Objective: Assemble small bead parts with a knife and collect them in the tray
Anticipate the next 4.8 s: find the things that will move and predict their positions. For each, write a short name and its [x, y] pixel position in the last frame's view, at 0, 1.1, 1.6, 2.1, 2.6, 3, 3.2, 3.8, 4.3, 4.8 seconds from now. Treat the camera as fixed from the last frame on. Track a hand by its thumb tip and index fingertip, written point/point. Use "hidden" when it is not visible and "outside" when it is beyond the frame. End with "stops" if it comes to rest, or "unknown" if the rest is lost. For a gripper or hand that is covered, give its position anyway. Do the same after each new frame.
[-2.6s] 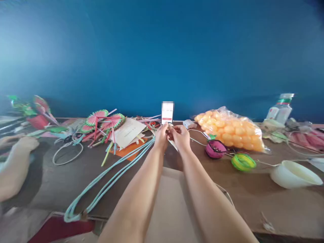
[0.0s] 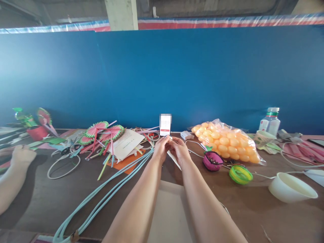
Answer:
small hammer with wooden handle: [174, 159] [178, 148] stops
small yellow-orange bead ball: [169, 140] [158, 142] stops
left hand: [169, 135]/[170, 138] [154, 138]/[156, 140] stops
right hand: [169, 139]/[172, 139] [172, 144]/[172, 138] stops

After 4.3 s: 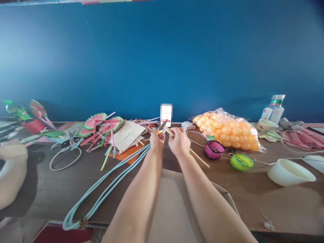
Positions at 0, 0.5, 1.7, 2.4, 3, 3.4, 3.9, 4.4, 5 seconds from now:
small hammer with wooden handle: [179, 140] [179, 139] [181, 143] [172, 144] [176, 148] stops
small yellow-orange bead ball: [159, 132] [159, 132] [159, 132] [162, 132] [168, 131] stops
left hand: [155, 129]/[157, 130] [154, 129]/[157, 130] [154, 129]/[158, 131] [157, 129]/[162, 130] [167, 124]/[170, 128] stops
right hand: [172, 135]/[170, 130] [173, 135]/[171, 130] [174, 138]/[174, 134] [172, 135]/[172, 132] [171, 130]/[171, 129] stops

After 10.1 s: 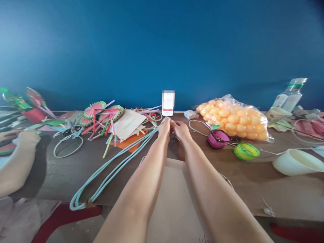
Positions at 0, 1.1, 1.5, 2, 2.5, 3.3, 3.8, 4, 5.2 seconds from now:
small yellow-orange bead ball: hidden hidden hidden hidden [171, 121] [169, 121] [162, 118] [163, 120] [166, 120]
left hand: [170, 117]/[171, 120] [169, 116]/[171, 120] [169, 117]/[171, 120] [169, 117]/[171, 120] [169, 115]/[171, 117] [167, 113]/[168, 117] [158, 112]/[161, 115] [159, 113]/[162, 116] [163, 114]/[166, 117]

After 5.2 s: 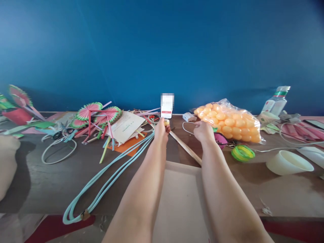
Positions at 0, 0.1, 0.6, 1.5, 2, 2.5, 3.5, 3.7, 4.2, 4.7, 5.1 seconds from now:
small yellow-orange bead ball: [166, 123] [167, 122] [168, 124] [168, 125] [169, 123] [171, 122] [172, 122] [172, 122] [174, 122] stops
left hand: [163, 117]/[166, 120] [163, 116]/[166, 120] [164, 118]/[167, 122] [165, 119]/[167, 123] [165, 118]/[169, 120] [167, 117]/[172, 120] [168, 118]/[172, 119] [169, 117]/[173, 119] [171, 117]/[174, 119] [173, 117]/[174, 119] [174, 116]/[174, 119]
right hand: [196, 130]/[194, 125] [194, 133]/[194, 130] [190, 136]/[191, 134] [182, 134]/[181, 134] [178, 121]/[180, 123] stops

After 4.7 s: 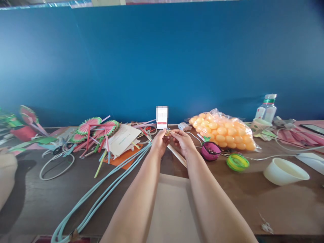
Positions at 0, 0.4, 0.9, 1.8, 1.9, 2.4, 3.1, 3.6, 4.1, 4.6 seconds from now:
small hammer with wooden handle: [176, 154] [176, 154] [176, 154] [176, 154] [176, 154] [176, 154] [177, 151] [176, 142] stops
small yellow-orange bead ball: [168, 133] [168, 133] [168, 133] [168, 134] [168, 134] [168, 134] [158, 134] stops
left hand: [166, 128]/[167, 131] [166, 128]/[167, 130] [166, 128]/[167, 131] [167, 128]/[167, 131] [167, 128]/[167, 131] [168, 128]/[169, 131] [154, 130]/[156, 132] [151, 130]/[153, 132] stops
right hand: [171, 132]/[172, 133] [171, 132]/[172, 133] [171, 132]/[173, 133] [171, 132]/[173, 133] [171, 132]/[173, 133] [169, 132]/[173, 134] [170, 148]/[171, 145] [168, 137]/[166, 134] [170, 135]/[170, 129] [170, 135]/[169, 130]

